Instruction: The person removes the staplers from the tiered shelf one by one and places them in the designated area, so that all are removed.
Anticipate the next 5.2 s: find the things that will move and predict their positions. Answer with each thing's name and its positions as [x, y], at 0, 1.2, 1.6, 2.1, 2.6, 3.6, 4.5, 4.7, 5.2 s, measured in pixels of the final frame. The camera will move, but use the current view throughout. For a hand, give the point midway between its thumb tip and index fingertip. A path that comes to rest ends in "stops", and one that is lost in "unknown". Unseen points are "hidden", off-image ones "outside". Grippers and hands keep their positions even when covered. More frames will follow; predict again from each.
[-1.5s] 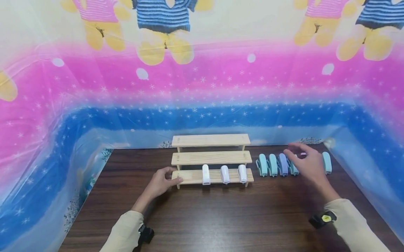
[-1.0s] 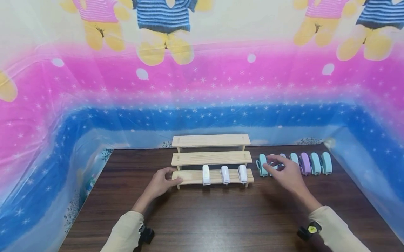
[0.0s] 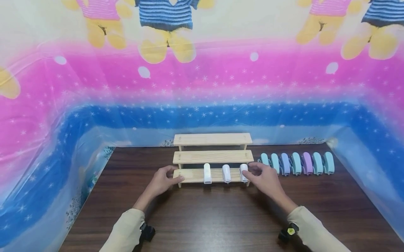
white mini stapler: [244, 172] [246, 173] [258, 177] [269, 181] [276, 187] stops
right hand: [239, 166] [241, 169] [252, 171] [263, 174] [269, 181] [263, 166] [225, 167] [222, 167] [220, 167]

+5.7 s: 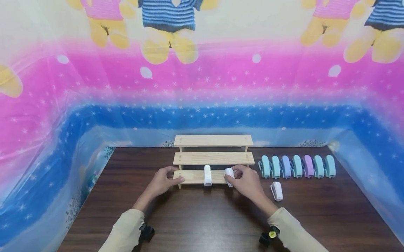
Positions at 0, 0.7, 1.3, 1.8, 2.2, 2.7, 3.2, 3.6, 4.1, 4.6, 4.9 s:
white mini stapler: [229, 176] [254, 174] [285, 176] [294, 184] [291, 188] [289, 191] stops
right hand: [223, 170] [247, 167] [277, 168] [286, 175] [283, 181] [281, 183] [280, 171] [251, 165] [220, 166] [206, 167] [204, 168]

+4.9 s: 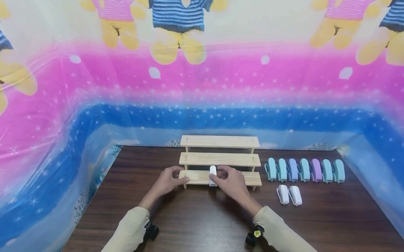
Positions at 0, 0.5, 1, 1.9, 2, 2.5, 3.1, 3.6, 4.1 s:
white mini stapler: [213, 175] [213, 175] [213, 175] [235, 176] [240, 176] [267, 175] [297, 178] [312, 187] [311, 193]
right hand: [209, 169] [207, 170] [207, 170] [229, 170] [234, 170] [261, 168] [290, 171] [304, 179] [304, 184]

